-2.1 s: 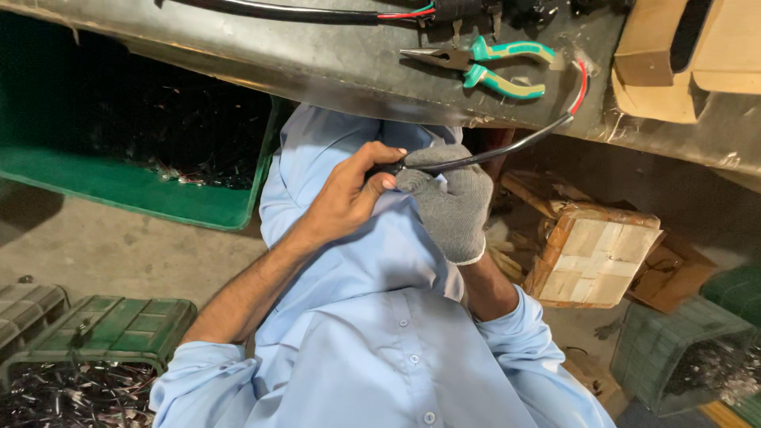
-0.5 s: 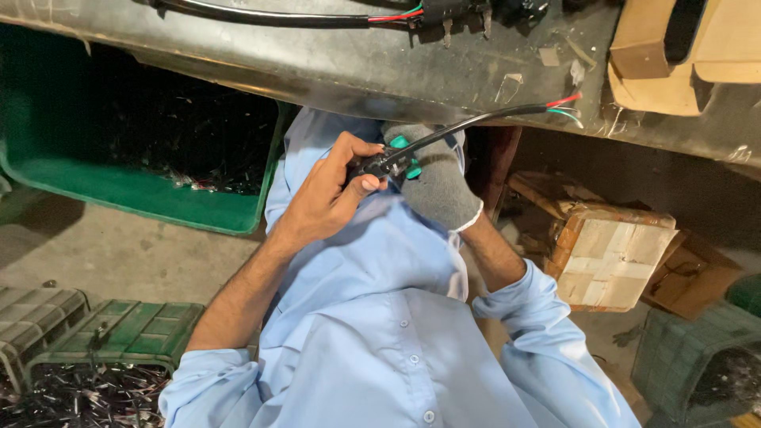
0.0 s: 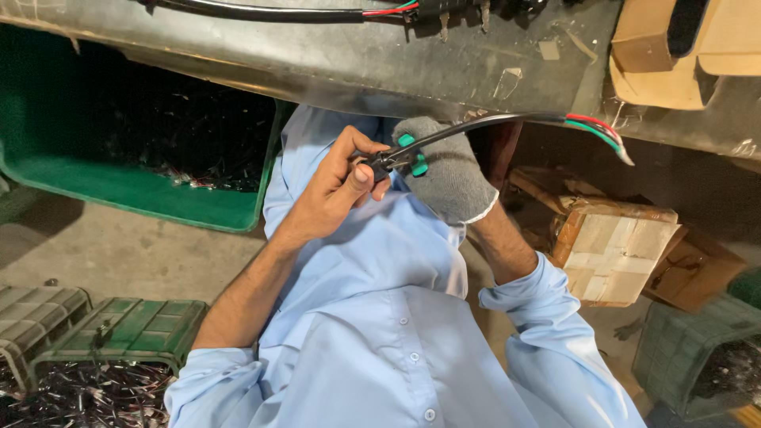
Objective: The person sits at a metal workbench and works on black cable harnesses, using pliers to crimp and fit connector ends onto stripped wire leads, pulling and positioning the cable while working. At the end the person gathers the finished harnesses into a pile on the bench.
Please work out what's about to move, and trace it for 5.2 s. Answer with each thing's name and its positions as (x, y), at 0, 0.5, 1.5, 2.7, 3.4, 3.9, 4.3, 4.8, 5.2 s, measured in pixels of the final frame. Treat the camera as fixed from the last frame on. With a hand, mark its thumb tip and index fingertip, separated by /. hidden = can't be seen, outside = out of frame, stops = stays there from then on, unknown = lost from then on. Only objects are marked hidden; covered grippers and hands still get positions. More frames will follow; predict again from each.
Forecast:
green and yellow needle-nose pliers: (411, 156) (413, 173) (417, 166) (421, 166) (474, 55) stops
black cable harness with colored leads: (487, 120) (454, 74) (484, 112) (453, 81) hidden hidden hidden hidden hidden
black cable harness with white connector: hidden hidden hidden hidden hidden hidden (405, 108) (422, 153) (427, 113)
left hand: (365, 169)/(379, 158) (386, 166)/(365, 131) (382, 167)/(381, 145) (392, 166)/(368, 122) (239, 44)/(215, 24) outside (361, 131)/(357, 90) (357, 127)/(313, 120) (289, 124)/(250, 47)
right hand: (406, 163)/(403, 141) (396, 182)/(407, 161) (397, 173)/(400, 153) (401, 175)/(414, 143) (438, 73)/(478, 19) (516, 53)/outside (465, 142)/(453, 128) (408, 174)/(408, 137) (408, 155)/(418, 130)

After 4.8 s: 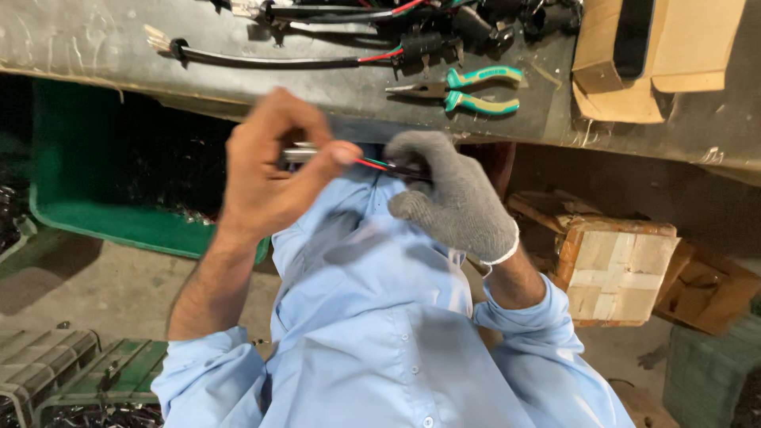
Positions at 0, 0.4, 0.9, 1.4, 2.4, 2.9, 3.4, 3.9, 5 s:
green and yellow needle-nose pliers: (455, 92) (455, 92) (455, 92) (455, 92) (455, 92) (461, 139) (404, 184) (413, 188) (406, 194)
black cable harness with white connector: (410, 172) (414, 140) (486, 142) (509, 160) (478, 140) (448, 101) (463, 135) (458, 138) (459, 123)
left hand: (352, 152)/(315, 148) (294, 149)/(262, 91) (380, 190)/(382, 173) (391, 198)/(395, 177) (397, 198)/(402, 178) (384, 177)/(373, 137) (388, 206)/(377, 176) (387, 201)/(377, 176) (380, 177)/(369, 153)
right hand: (400, 192)/(399, 160) (401, 177)/(407, 155) (408, 184)/(404, 165) (399, 203)/(412, 181) (407, 193)/(415, 176) (438, 142)/(463, 115) (396, 190)/(396, 163) (398, 193)/(401, 171) (391, 204)/(404, 185)

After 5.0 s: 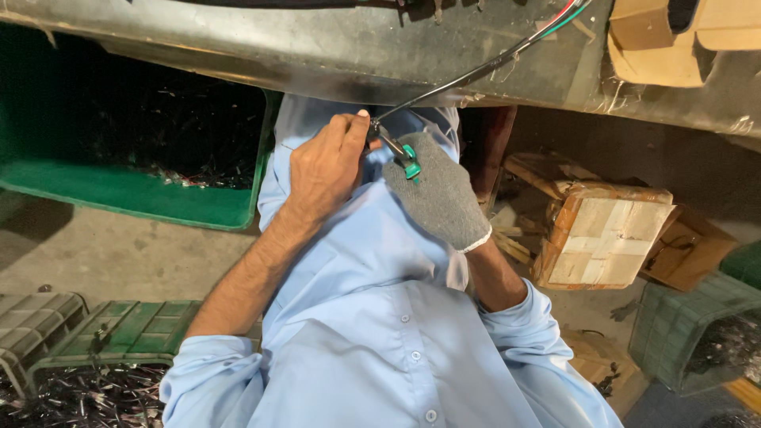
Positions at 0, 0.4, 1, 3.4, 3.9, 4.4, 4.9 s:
green and yellow needle-nose pliers: (407, 160) (401, 154) (418, 161) (457, 34) stops
black cable harness with white connector: (470, 77) (468, 69) (468, 114) hidden hidden hidden hidden
left hand: (376, 140)/(365, 111) (381, 142)/(360, 103) (379, 163)/(381, 144) unknown
right hand: (388, 171)/(402, 149) (380, 162)/(397, 144) (398, 166)/(406, 142) (411, 21)/outside (402, 42)/outside (430, 51)/outside (426, 136)/(421, 119)

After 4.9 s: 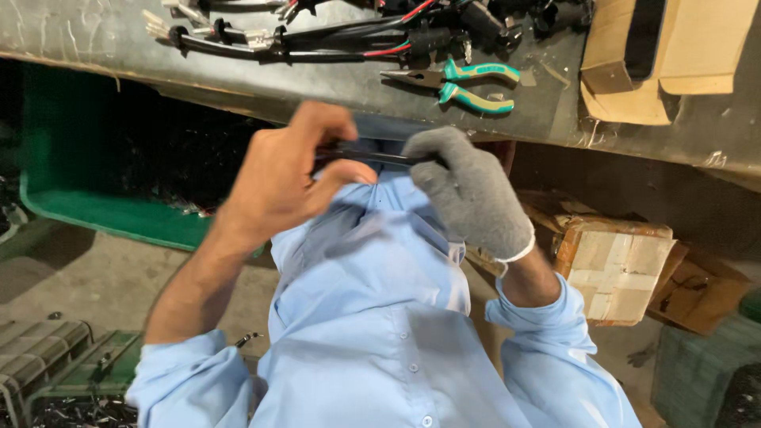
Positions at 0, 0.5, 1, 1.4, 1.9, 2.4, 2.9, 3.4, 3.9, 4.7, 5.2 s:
green and yellow needle-nose pliers: (451, 83) (451, 83) (451, 83) (451, 83) (451, 83) (451, 83) (451, 83) (455, 134) (403, 184) (415, 185) (409, 200)
black cable harness with colored leads: (383, 157) (406, 172) (452, 111) (522, 127) (535, 126) (469, 125) (467, 115) (454, 107) (457, 125) (452, 121) (438, 113)
left hand: (374, 172)/(345, 130) (374, 172)/(344, 157) (385, 205)/(371, 141) (376, 183)/(381, 168) (390, 192)/(398, 172) (396, 194)/(397, 172) (397, 190)/(400, 171) (381, 181)/(374, 152) (388, 201)/(375, 173) (387, 195)/(376, 170) (386, 189)/(365, 162)
right hand: (423, 167)/(419, 153) (396, 198)/(404, 155) (421, 155)/(411, 153) (406, 181)/(405, 159) (400, 194)/(411, 171) (406, 185)/(413, 170) (407, 181)/(412, 168) (447, 129)/(466, 99) (394, 194)/(392, 167) (398, 193)/(407, 173) (394, 207)/(406, 192)

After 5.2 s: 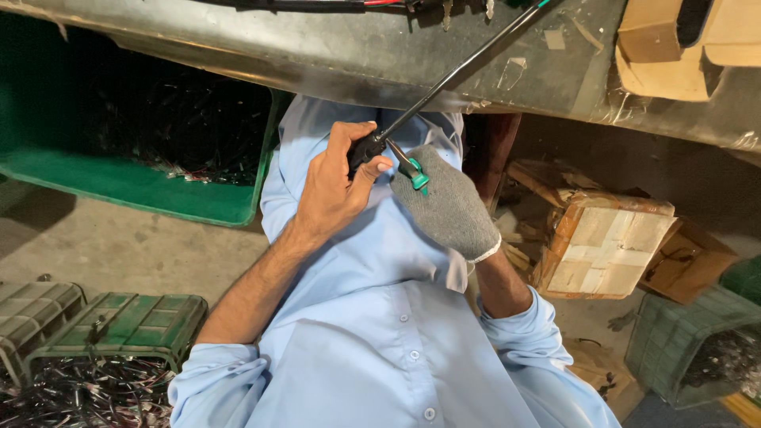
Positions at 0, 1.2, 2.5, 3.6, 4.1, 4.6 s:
green and yellow needle-nose pliers: (413, 172) (409, 166) (414, 168) (408, 156) (467, 43) (471, 36)
black cable harness with colored leads: (452, 75) (458, 77) (471, 102) (450, 67) (121, 153) hidden
left hand: (389, 161)/(366, 128) (383, 152)/(368, 116) (386, 167)/(377, 137) (382, 147)/(352, 112) (213, 102)/(148, 79) outside
right hand: (396, 180)/(409, 163) (389, 174)/(408, 159) (396, 177)/(405, 150) (388, 166)/(397, 134) (429, 63)/(471, 12) (499, 53)/outside

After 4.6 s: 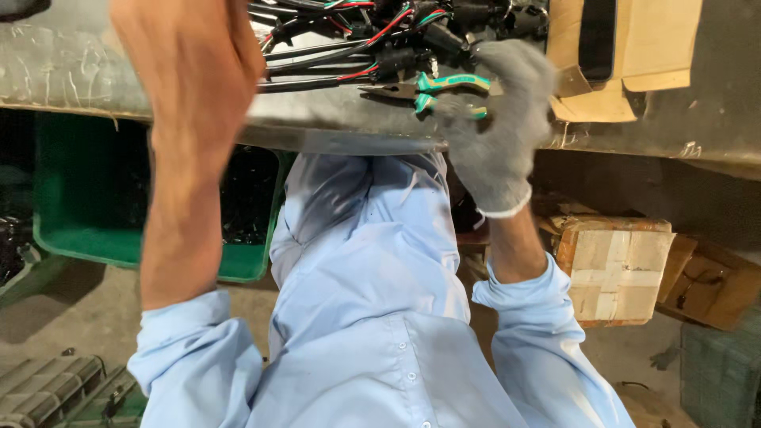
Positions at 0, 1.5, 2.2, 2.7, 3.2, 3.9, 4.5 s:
green and yellow needle-nose pliers: (427, 95) (427, 95) (427, 95) (427, 95) (436, 153) (393, 196) (400, 199)
black cable harness with colored leads: hidden (464, 133) (466, 138) (451, 130) (421, 126) (426, 133) (428, 137)
left hand: (259, 21)/(270, 12) (372, 202)/(366, 181) (382, 204)/(387, 187) (388, 199)/(391, 185) (362, 194)/(361, 172) (369, 218)/(358, 196) (365, 219)/(366, 202)
right hand: (431, 103)/(483, 52) (395, 184)/(389, 169) (389, 200)/(397, 186) (399, 190)/(401, 179) (419, 153)/(437, 125) (383, 206)/(380, 175) (392, 205)/(391, 190)

